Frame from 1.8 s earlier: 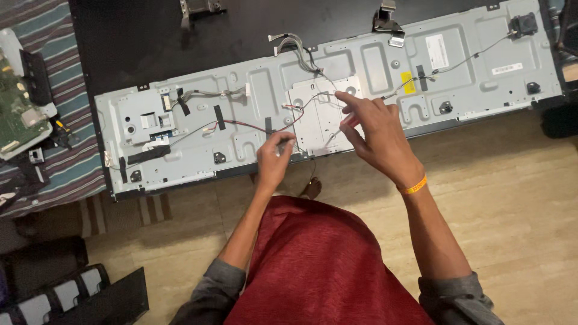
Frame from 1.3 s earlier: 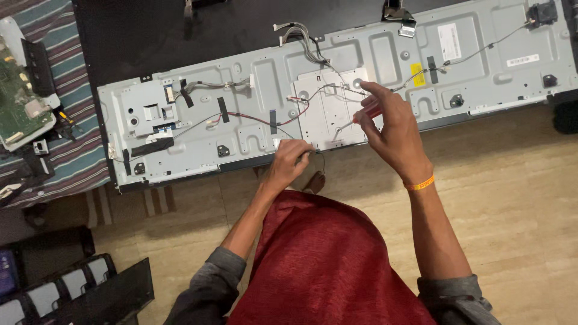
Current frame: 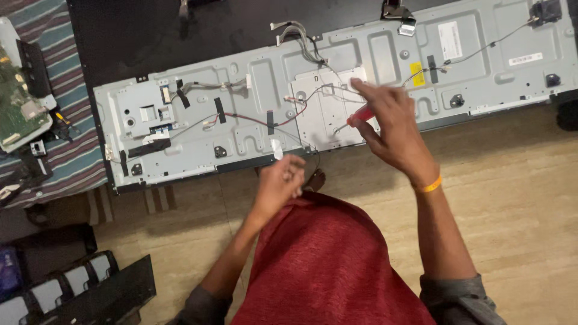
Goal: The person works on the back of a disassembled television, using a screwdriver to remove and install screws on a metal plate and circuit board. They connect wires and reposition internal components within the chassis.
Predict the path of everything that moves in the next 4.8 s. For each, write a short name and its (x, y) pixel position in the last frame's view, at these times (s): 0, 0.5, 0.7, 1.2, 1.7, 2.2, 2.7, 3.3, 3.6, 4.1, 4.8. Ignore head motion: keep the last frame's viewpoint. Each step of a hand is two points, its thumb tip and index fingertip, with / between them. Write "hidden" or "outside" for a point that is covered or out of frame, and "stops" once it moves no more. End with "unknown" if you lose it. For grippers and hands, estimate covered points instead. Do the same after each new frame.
red-handled screwdriver: (354, 119) (341, 133) (347, 125) (378, 145) (401, 119) (376, 145) (360, 143) hidden hidden hidden hidden
left hand: (300, 174)/(303, 164) (309, 147)/(312, 144) (308, 142)/(313, 138) (308, 135)/(317, 137) (330, 120)/(335, 127) (315, 135)/(313, 137) (308, 135)/(306, 140) (365, 137)/(369, 121) (364, 134)/(366, 121) (364, 144)/(366, 118) (368, 144)/(371, 127)
right hand: (344, 122)/(352, 83) (335, 125)/(338, 91) (341, 124)/(352, 87) (389, 145)/(426, 124) (404, 135)/(450, 105) (374, 144)/(400, 118) (363, 153)/(365, 131) (347, 149)/(347, 123) (351, 150)/(348, 133) (356, 141)/(355, 118) (356, 153)/(359, 127)

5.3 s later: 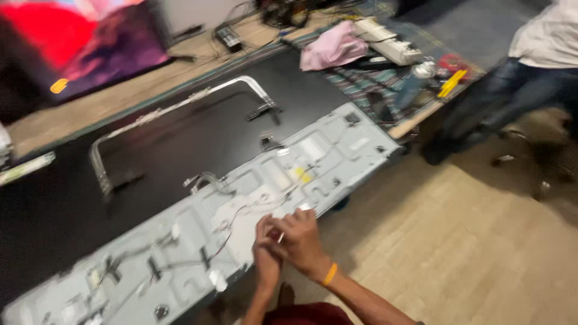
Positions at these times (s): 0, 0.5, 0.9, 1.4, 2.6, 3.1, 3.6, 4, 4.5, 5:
black flat ribbon cable: (272, 144) (272, 144) (272, 144) (272, 144) (243, 177) (244, 176) (243, 173) (241, 166) (238, 161) (237, 162)
long grey branching wire harness: (217, 186) (217, 186) (217, 186) (217, 186) (227, 178) (211, 201) (214, 190) (217, 181) stops
left hand: (274, 234)/(275, 219) (280, 243)/(269, 221) (255, 245)/(244, 233) (241, 252)/(237, 247) (258, 197)/(250, 190) (249, 203)/(243, 196) (254, 200)/(251, 191) stops
right hand: (267, 245)/(265, 223) (280, 255)/(262, 235) (271, 244)/(267, 226) (330, 168)/(338, 165) (258, 184)/(260, 180) (259, 187)/(261, 183) (257, 188)/(260, 184) (263, 186)/(257, 179) (267, 185)/(264, 182) (259, 187)/(258, 182)

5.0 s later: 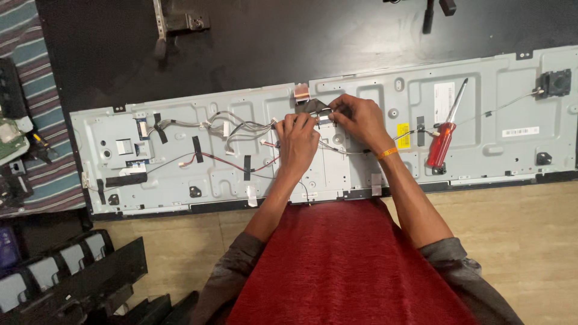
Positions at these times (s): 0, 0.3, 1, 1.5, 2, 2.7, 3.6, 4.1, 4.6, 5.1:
black flat ribbon cable: (312, 105) (309, 107) (324, 102) (344, 99) stops
left hand: (313, 132)/(316, 120) (312, 134)/(315, 122) (326, 127)/(327, 117) (314, 165)/(315, 155) (318, 152)/(318, 145) (347, 169)/(349, 146) (288, 164)/(285, 151) (236, 168)/(230, 159) (235, 169)/(231, 164) (101, 178)/(103, 176)
right hand: (330, 116)/(332, 107) (333, 115)/(334, 108) (345, 125)/(350, 117) (352, 168)/(360, 157) outside (546, 217)/outside (326, 192)/(328, 181) (354, 172)/(353, 157) (308, 159)/(305, 147) (196, 180)/(196, 169)

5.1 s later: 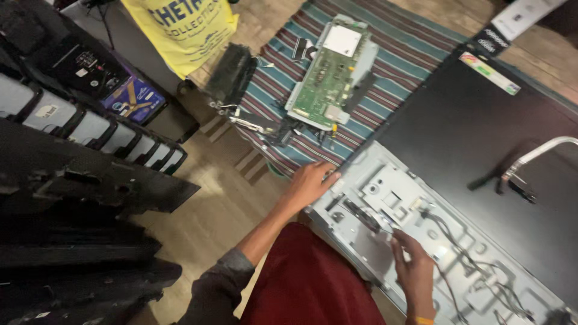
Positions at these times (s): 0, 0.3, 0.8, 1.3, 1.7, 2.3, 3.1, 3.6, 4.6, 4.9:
green circuit board on metal bracket: (331, 72) (331, 72) (331, 72) (331, 72) (307, 35) outside (372, 170) (452, 321) outside outside
long grey branching wire harness: (501, 289) (501, 289) (501, 289) (501, 289) (501, 289) (501, 289) (501, 289) (501, 289) (542, 292) (553, 315)
left hand: (340, 174)/(335, 171) (313, 157)/(309, 153) (286, 153)/(285, 148) (288, 114)/(290, 112) (280, 77)/(281, 76) outside (315, 129)/(328, 132) (423, 241)/(428, 233) (511, 275)/(508, 267) (523, 287)/(518, 282)
right hand: (394, 241)/(396, 232) (335, 204)/(335, 196) (315, 185)/(316, 175) (307, 190)/(308, 181) (321, 194)/(324, 183) (332, 198)/(333, 190) (392, 244)/(384, 226) outside outside outside

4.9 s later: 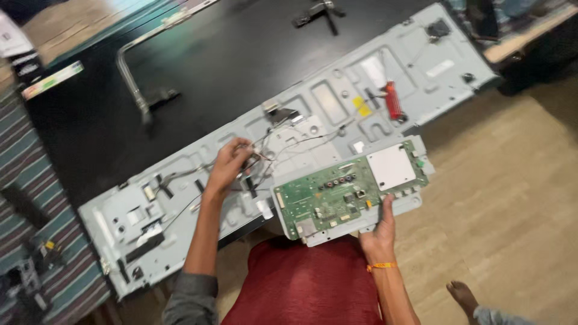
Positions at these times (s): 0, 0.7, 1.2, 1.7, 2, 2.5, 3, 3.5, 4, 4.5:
green circuit board on metal bracket: (352, 190) (363, 179) (388, 146) (282, 124) (282, 120) (276, 132) (266, 145) (268, 129) stops
long grey branching wire harness: (253, 155) (253, 173) (277, 209) (226, 210) (248, 214) (290, 223) stops
short grey cable with white connector: (188, 173) (188, 173) (188, 173) (188, 173) (170, 175) (181, 168) (166, 184) (174, 172) stops
left hand: (250, 150)/(250, 146) (253, 172)/(257, 170) (292, 233)/(287, 207) (218, 193)/(218, 199) (212, 171)/(201, 152) (208, 164)/(204, 162) (192, 176)/(185, 170) (218, 182)/(203, 180) (210, 177)/(204, 174) (211, 177)/(207, 175)
right hand: (389, 195)/(373, 185) (398, 184)/(384, 173) (423, 164)/(403, 144) (311, 120)/(303, 124) (311, 122)/(314, 131) (311, 140)/(307, 134) (293, 161)/(298, 175) (314, 100)/(326, 84) (312, 108)/(321, 96) (311, 108)/(323, 96)

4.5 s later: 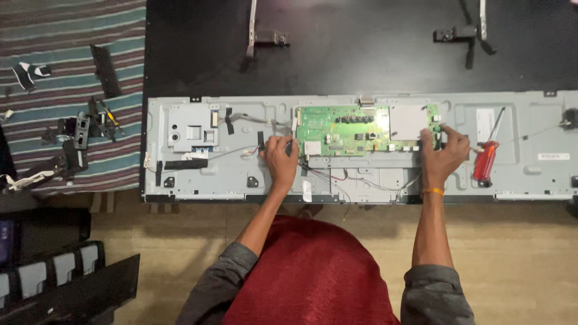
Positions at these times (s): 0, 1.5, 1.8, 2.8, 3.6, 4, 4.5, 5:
long grey branching wire harness: (361, 185) (345, 195) (375, 182) stops
left hand: (296, 143)/(292, 140) (302, 143)/(294, 142) (304, 141)/(294, 134) (308, 141)/(299, 137) (309, 141)/(298, 129) (311, 141)/(304, 131) (307, 146)/(302, 132) (305, 152)/(299, 139)
right hand: (423, 133)/(441, 128) (357, 194)/(357, 187) (462, 139)/(464, 131) (441, 132)/(455, 124) (438, 133)/(450, 125) (438, 136)/(451, 126) (441, 130)/(451, 121) (445, 131)/(450, 127)

